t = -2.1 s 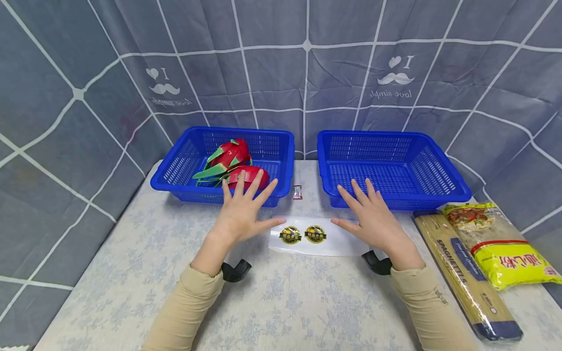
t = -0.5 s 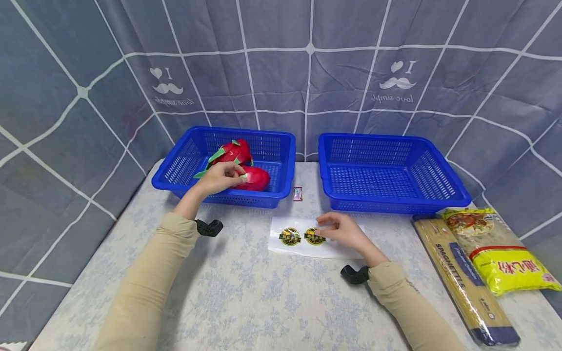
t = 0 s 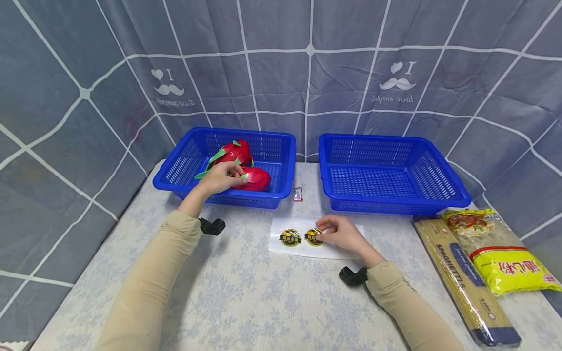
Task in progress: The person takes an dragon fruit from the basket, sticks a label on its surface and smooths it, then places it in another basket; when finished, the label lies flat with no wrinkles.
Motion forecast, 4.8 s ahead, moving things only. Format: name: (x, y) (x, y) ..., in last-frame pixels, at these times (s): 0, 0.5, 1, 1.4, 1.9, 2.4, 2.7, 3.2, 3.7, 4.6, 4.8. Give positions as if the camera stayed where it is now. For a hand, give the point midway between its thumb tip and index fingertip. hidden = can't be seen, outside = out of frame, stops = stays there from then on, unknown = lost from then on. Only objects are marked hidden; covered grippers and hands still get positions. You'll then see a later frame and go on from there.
red dragon fruit with green tips: (250, 179) (251, 179) (253, 179) (250, 158) (270, 166) (304, 235) (310, 261) (316, 276) (310, 270) (306, 264) (305, 264)
round black and gold label: (314, 237) (316, 239) (316, 238) (316, 235) (329, 223) (340, 231) (341, 236) (327, 251) (327, 253) (326, 263) (323, 265)
left hand: (241, 179) (245, 176) (245, 175) (237, 151) (251, 164) (286, 243) (298, 270) (307, 283) (305, 265) stops
right hand: (315, 232) (316, 235) (315, 236) (316, 231) (327, 219) (340, 223) (344, 230) (329, 243) (328, 245) (324, 254) (322, 257)

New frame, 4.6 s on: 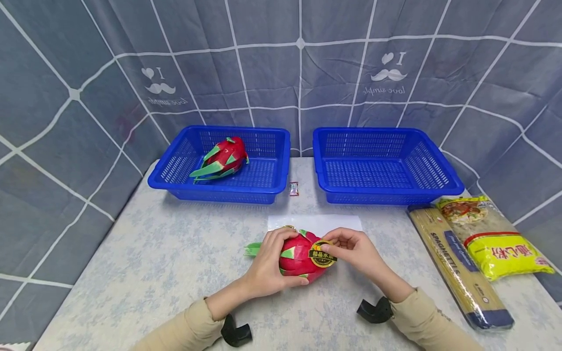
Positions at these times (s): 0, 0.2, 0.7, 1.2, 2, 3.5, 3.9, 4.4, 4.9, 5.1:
round black and gold label: (322, 254) (319, 257) (316, 261) (310, 271) (309, 259) (312, 257) (310, 255) stops
right hand: (320, 246) (318, 249) (312, 250) (303, 249) (307, 255) (306, 261) (310, 257) (311, 254) (307, 256) (306, 258)

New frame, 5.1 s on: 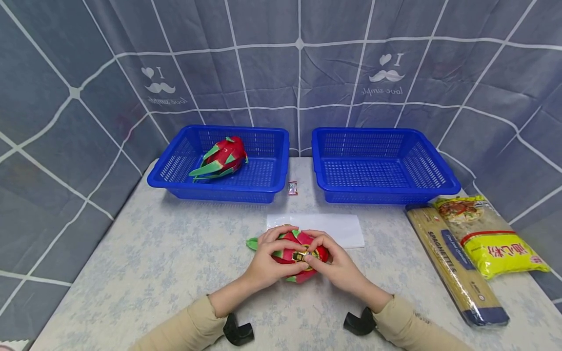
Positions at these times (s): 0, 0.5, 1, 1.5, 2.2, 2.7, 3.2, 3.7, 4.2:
red dragon fruit with green tips: (299, 255) (299, 254) (298, 255) (299, 255) (298, 255) (297, 256) (298, 254) (327, 248) (381, 171)
round black and gold label: (306, 256) (306, 256) (306, 258) (306, 257) (305, 257) (303, 260) (306, 255) (347, 238) (407, 169)
left hand: (302, 258) (299, 252) (301, 261) (299, 258) (295, 251) (294, 258) (294, 250) (291, 230) (312, 192)
right hand: (304, 256) (307, 254) (304, 259) (306, 260) (305, 254) (307, 256) (305, 256) (346, 238) (407, 169)

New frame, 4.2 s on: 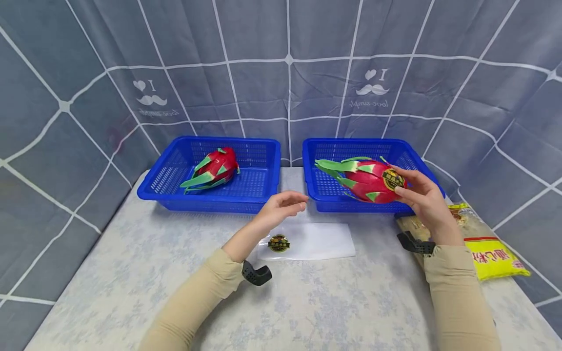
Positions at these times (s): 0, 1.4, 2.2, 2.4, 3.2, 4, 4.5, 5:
red dragon fruit with green tips: (369, 181) (354, 182) (358, 184) stops
red dragon fruit with green tips: (216, 169) (216, 169) (216, 169) (216, 169) (216, 169) (217, 167) (216, 169) (221, 150)
round black and gold label: (393, 179) hidden (362, 189) stops
left hand: (303, 202) (302, 190) (225, 123) (215, 130) (201, 150) (201, 161) (203, 163) (210, 139)
right hand: (393, 179) (342, 171) (277, 190) (273, 191) (268, 194) stops

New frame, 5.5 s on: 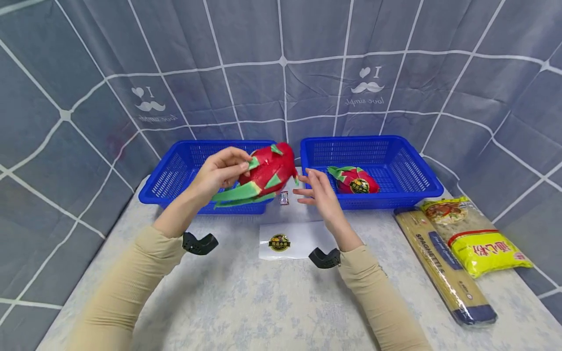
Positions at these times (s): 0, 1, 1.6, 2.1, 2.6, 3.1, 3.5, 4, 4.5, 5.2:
red dragon fruit with green tips: (266, 173) (300, 264) (298, 269) stops
left hand: (245, 165) (286, 279) (282, 260) (280, 265) (266, 246) (262, 235) (266, 244) (266, 237) stops
right hand: (304, 172) (311, 261) (311, 259) (310, 267) (319, 249) (299, 224) (288, 228) (286, 232) stops

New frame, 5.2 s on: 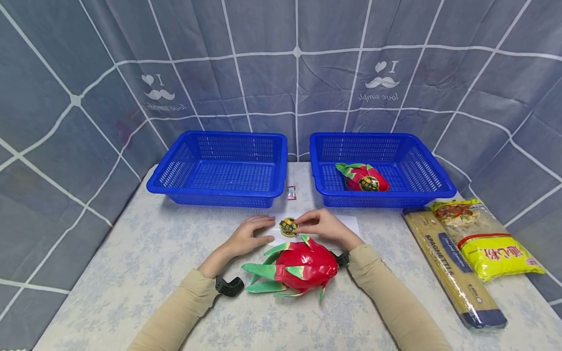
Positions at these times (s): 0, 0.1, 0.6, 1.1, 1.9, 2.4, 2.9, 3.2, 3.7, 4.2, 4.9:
round black and gold label: (289, 227) (292, 226) (312, 217) (322, 257) (313, 260) (311, 257) (310, 257) (307, 258) stops
left hand: (271, 230) (270, 229) (277, 227) (297, 261) (293, 250) (295, 255) stops
right hand: (293, 228) (295, 225) (315, 213) (319, 246) (312, 251) (305, 253) (302, 255) (303, 254) (303, 255) (309, 259) (307, 257)

